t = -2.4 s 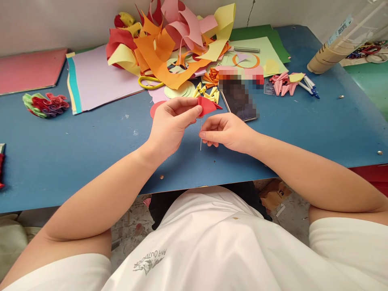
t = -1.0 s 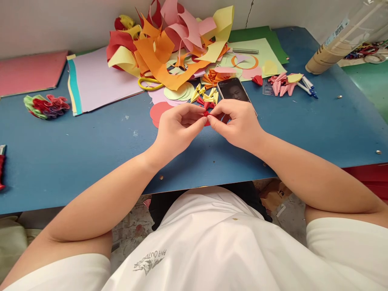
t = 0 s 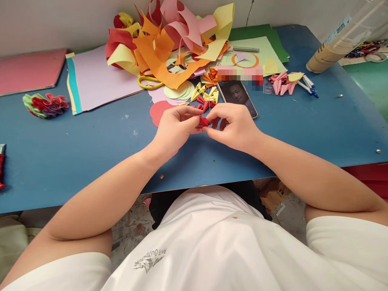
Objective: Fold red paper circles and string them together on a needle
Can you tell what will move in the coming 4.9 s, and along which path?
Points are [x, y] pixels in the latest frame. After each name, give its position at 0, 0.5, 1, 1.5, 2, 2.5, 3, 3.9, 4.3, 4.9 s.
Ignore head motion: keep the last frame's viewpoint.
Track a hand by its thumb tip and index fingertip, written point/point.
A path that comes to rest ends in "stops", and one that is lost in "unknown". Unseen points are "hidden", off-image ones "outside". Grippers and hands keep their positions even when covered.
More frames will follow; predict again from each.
folded red paper circle: [203, 122] [204, 120] [205, 117] [199, 113] [204, 118] [200, 114] [201, 114] [202, 118] [202, 115] [200, 113]
long metal needle: [219, 124] [210, 130] [208, 131] [208, 132] [206, 140] [204, 139] [202, 136] [202, 143] [203, 137] [198, 137]
left hand: [201, 124]/[202, 116] [204, 122]/[199, 114] [210, 128]/[204, 119] [204, 119]/[195, 118] [215, 128]/[206, 121] [208, 125]/[202, 120] [212, 123]/[206, 121] [214, 125]/[206, 127] [215, 125]/[205, 123] [216, 122]/[206, 120]
right hand: [204, 130]/[205, 130] [207, 127]/[205, 128] [198, 125]/[207, 121] [196, 131]/[208, 122] [202, 136]/[224, 125] [193, 139]/[211, 122] [202, 105]/[213, 111] [198, 118]/[207, 120] [198, 113]/[211, 116] [199, 112]/[208, 115]

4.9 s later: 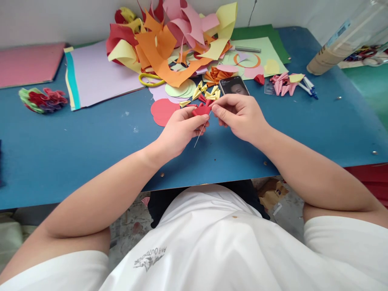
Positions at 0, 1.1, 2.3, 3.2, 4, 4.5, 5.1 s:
left hand: [219, 121]/[208, 118] [213, 121]/[206, 121] [220, 125]/[209, 126] stops
right hand: [201, 110]/[210, 113] [202, 113]/[210, 118] [206, 120]/[213, 118] [204, 116]/[212, 117] [200, 114]/[212, 119] [202, 119]/[214, 119] [203, 111]/[213, 119]

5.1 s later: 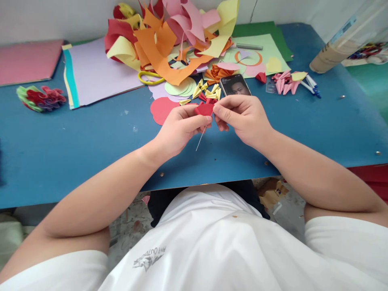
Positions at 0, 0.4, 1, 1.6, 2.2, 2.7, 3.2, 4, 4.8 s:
right hand: [203, 109]/[213, 119] [204, 112]/[212, 114] [202, 116]/[213, 116] [201, 116]/[213, 117] [200, 119]/[219, 120] [202, 112]/[218, 116] [203, 108]/[213, 112] stops

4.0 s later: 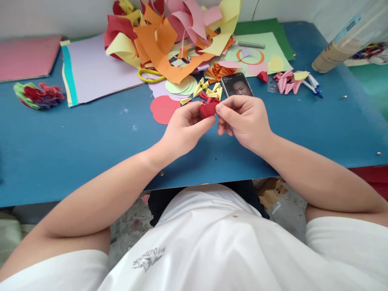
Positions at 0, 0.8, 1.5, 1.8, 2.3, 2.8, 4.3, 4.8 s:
left hand: [220, 122]/[211, 123] [214, 119]/[203, 123] [219, 120]/[212, 120] [220, 123]/[215, 120] [218, 124]/[213, 118] [217, 126]/[211, 118] [221, 127]/[210, 120] [218, 118]/[209, 121]
right hand: [204, 104]/[217, 118] [203, 107]/[215, 121] [202, 108]/[214, 117] [197, 112]/[214, 117] [199, 113]/[215, 113] [203, 115]/[215, 115] [208, 116]/[220, 116] [207, 113]/[217, 119]

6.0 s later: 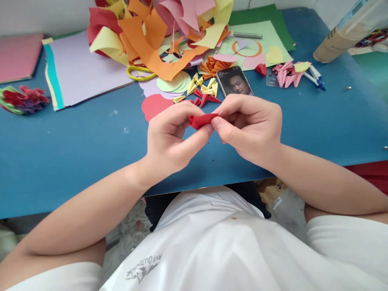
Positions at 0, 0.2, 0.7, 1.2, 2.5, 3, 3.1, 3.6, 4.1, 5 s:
folded red paper circle: [202, 121] [203, 119] [202, 117] [203, 117] [202, 116] [205, 117] [206, 118] [203, 116] [206, 112] [205, 112]
left hand: [224, 126]/[206, 135] [227, 125]/[206, 132] [228, 124]/[206, 130] [227, 124]/[206, 129] [221, 125]/[205, 131] [219, 125]/[209, 132] [217, 126]/[207, 132] [217, 126]/[204, 128] [220, 126]/[208, 118] [217, 123]/[204, 119]
right hand: [202, 121]/[212, 129] [203, 117]/[208, 124] [203, 115]/[209, 121] [202, 114]/[208, 118] [205, 114]/[206, 121] [210, 116]/[202, 121] [213, 114]/[202, 120] [200, 117]/[205, 121] [201, 109]/[209, 116] [200, 111]/[207, 116]

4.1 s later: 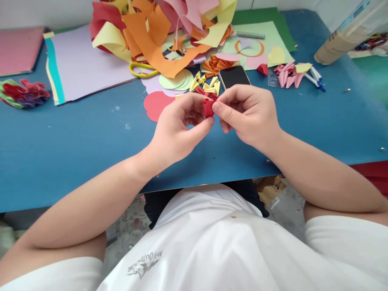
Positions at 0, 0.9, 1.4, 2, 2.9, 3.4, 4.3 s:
left hand: [222, 123]/[211, 115] [219, 120]/[206, 115] [220, 118]/[200, 119] [212, 119]/[199, 118] [216, 119]/[212, 122] [218, 121]/[210, 121] [223, 117]/[208, 119]
right hand: [205, 105]/[212, 113] [203, 106]/[209, 113] [206, 109]/[210, 112] [201, 111]/[208, 115] [201, 111]/[208, 113] [199, 114]/[213, 115] [199, 109]/[212, 111]

